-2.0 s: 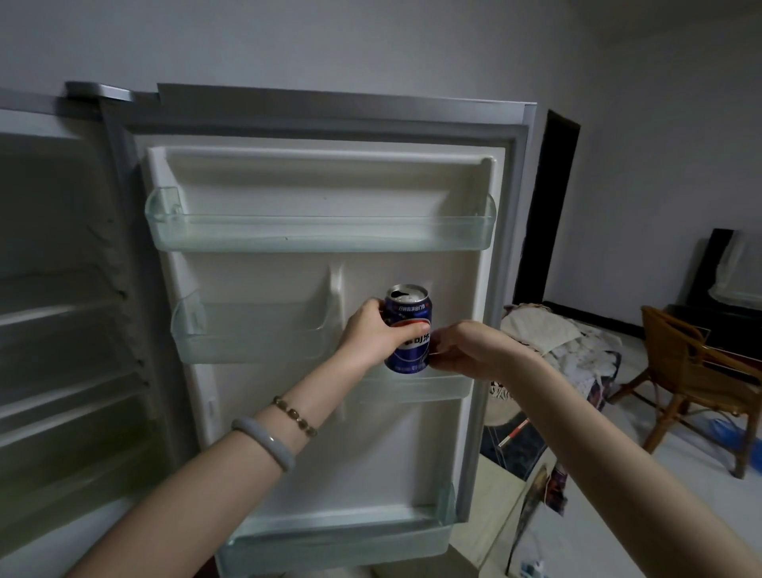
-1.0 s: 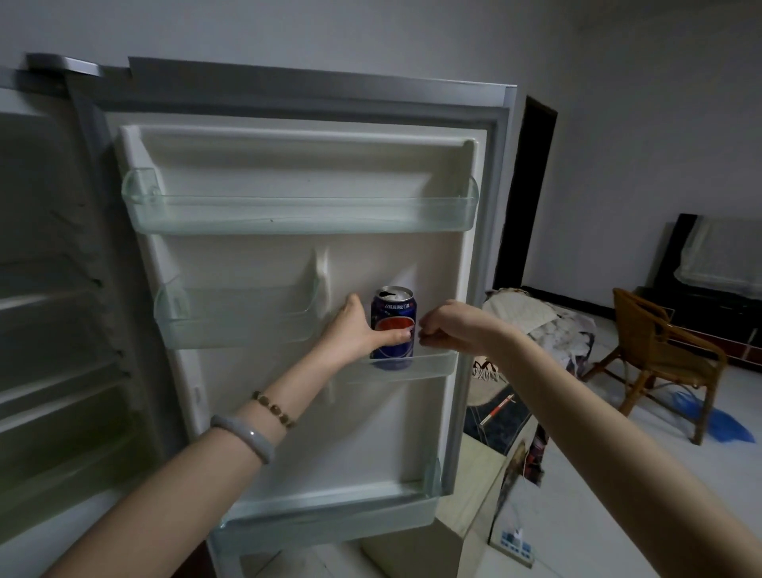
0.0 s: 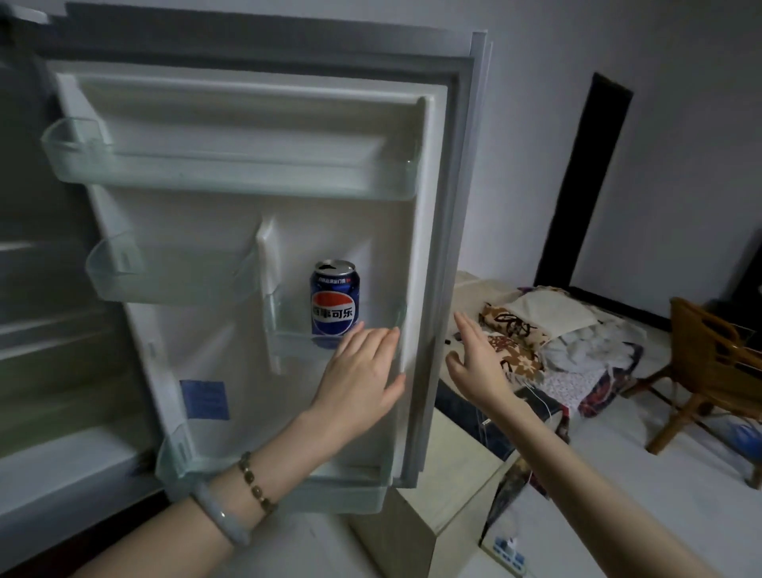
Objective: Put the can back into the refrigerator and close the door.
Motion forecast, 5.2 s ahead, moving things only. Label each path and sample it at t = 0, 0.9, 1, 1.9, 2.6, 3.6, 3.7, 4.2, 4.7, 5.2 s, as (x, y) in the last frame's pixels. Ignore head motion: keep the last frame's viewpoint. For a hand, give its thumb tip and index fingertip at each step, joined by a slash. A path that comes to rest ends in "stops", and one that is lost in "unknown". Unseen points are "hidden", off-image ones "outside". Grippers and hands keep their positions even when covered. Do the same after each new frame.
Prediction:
dark red upper refrigerator door: (268, 274) (309, 346) (302, 349) outside outside outside outside outside outside outside
left hand: (404, 372)/(397, 324) (306, 496)/(281, 429) (308, 541)/(259, 456) outside unknown
right hand: (449, 352)/(457, 307) (448, 453)/(454, 385) (446, 479)/(443, 408) outside outside outside outside outside outside outside

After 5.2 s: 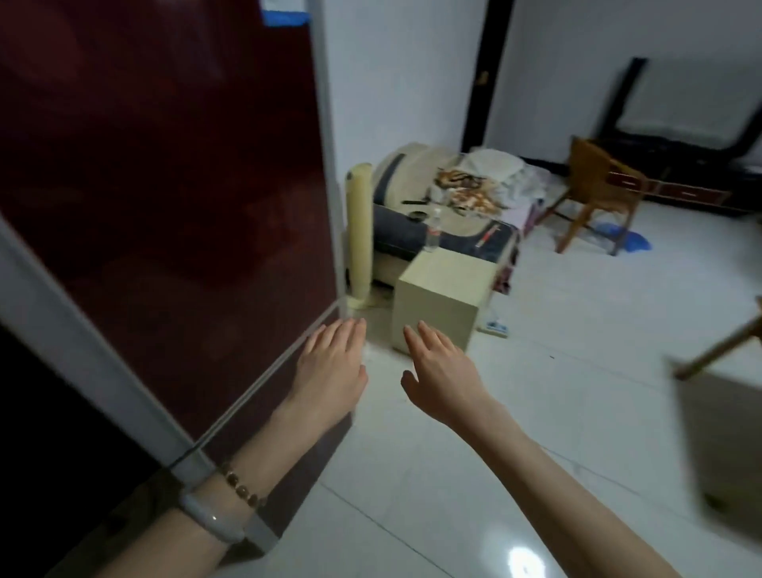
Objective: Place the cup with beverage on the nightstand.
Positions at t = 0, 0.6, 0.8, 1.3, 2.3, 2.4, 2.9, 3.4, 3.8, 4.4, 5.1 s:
left hand: (355, 382)/(354, 333) outside outside outside outside outside outside outside outside outside outside
right hand: (406, 365)/(406, 317) outside outside outside outside outside outside outside outside outside outside

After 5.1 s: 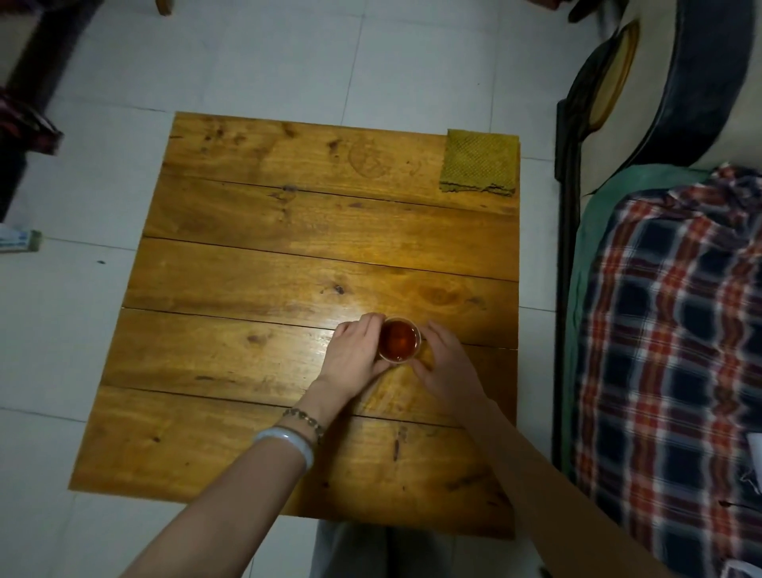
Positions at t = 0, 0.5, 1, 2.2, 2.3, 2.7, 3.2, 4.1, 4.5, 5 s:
small clear cup of cola: (398, 340) (357, 344) outside hidden hidden hidden outside outside outside outside
left hand: (399, 358)/(383, 317) (361, 371)/(332, 317) outside unknown
right hand: (411, 359)/(418, 324) (367, 363)/(370, 318) outside outside outside outside outside outside outside outside

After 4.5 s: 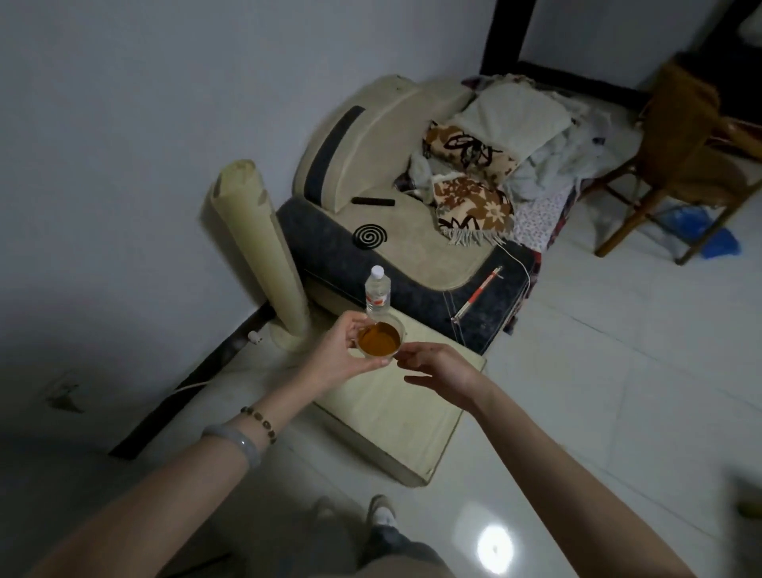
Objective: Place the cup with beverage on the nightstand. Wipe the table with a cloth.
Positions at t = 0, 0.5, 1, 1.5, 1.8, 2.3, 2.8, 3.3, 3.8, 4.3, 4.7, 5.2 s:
small clear cup of cola: (380, 337) (393, 326) (393, 347) (400, 370) (401, 375) (399, 372) (399, 372) (399, 372) hidden hidden hidden hidden
left hand: (390, 362)/(374, 321) (391, 348)/(394, 315) (391, 364)/(394, 337) (399, 386)/(402, 359) (400, 391)/(402, 364) (388, 372)/(392, 336) (449, 314)/(473, 266) (665, 413)/(744, 365) outside unknown
right hand: (407, 363)/(391, 350) (407, 354)/(403, 343) (404, 373)/(402, 364) (410, 389)/(406, 381) (410, 397)/(407, 385) (414, 392)/(423, 380) (475, 343)/(490, 316) (703, 483)/outside outside unknown

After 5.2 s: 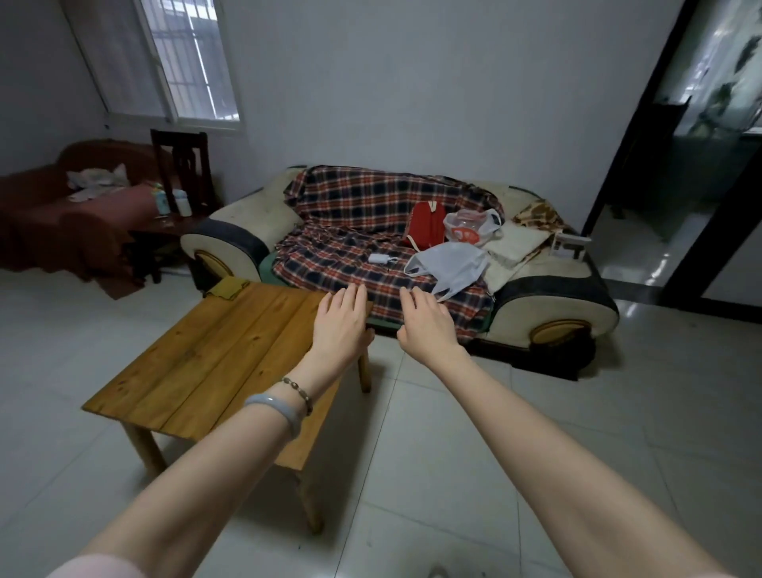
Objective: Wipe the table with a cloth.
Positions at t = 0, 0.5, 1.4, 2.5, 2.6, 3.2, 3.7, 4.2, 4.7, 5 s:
folded yellow-green cloth: (227, 287) (227, 287) (227, 287) (227, 287) (227, 287) (227, 287) (227, 288) (231, 293) (257, 310) (277, 305)
left hand: (370, 331)/(359, 284) (383, 230)/(374, 200) (310, 204)/(296, 185) (235, 250)/(214, 240) (232, 258)/(212, 250) (234, 298)/(222, 295) (229, 303)/(227, 300) (232, 301)/(231, 298) (263, 312)/(261, 315) (273, 330)/(263, 336)
right hand: (405, 323)/(406, 284) (410, 225)/(407, 200) (329, 196)/(321, 179) (256, 232)/(242, 225) (253, 239)/(240, 233) (246, 286)/(236, 282) (243, 287)/(240, 290) (239, 298)/(225, 296) (270, 315)/(251, 314) (288, 309)/(268, 308)

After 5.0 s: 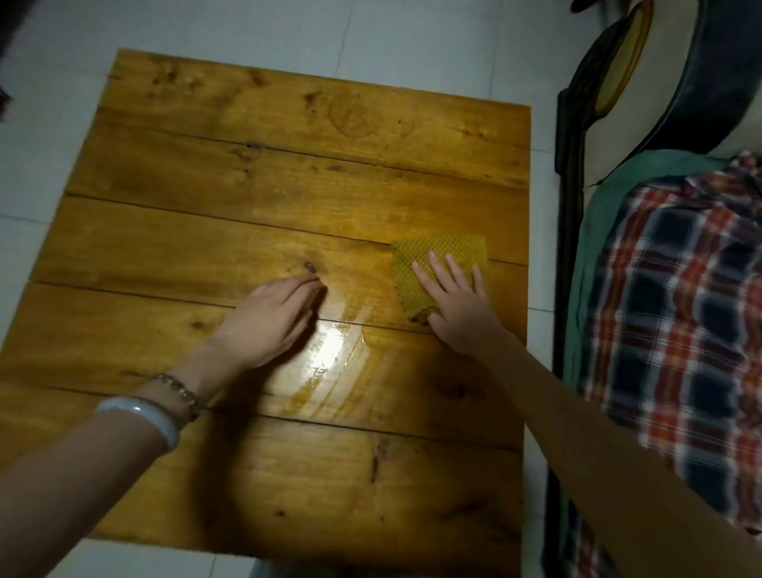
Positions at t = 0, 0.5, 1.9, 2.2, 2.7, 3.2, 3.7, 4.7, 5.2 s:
folded yellow-green cloth: (439, 275) (467, 316) (384, 320) (343, 379) (358, 342) (421, 286) (317, 409) (350, 270) (360, 368)
left hand: (312, 312)/(314, 287) (283, 384)/(262, 326) (277, 365)/(268, 322) (263, 383)/(256, 338) (255, 384)/(244, 345) (252, 385)/(235, 346) (222, 404)/(208, 366) (256, 446)/(199, 356) (256, 445)/(199, 354)
right hand: (431, 310)/(416, 259) (420, 338)/(434, 289) (332, 333)/(353, 285) (325, 433)/(302, 383) (317, 376)/(311, 325) (392, 311)/(384, 277) (334, 460)/(300, 429) (321, 297)/(312, 255) (357, 407)/(313, 368)

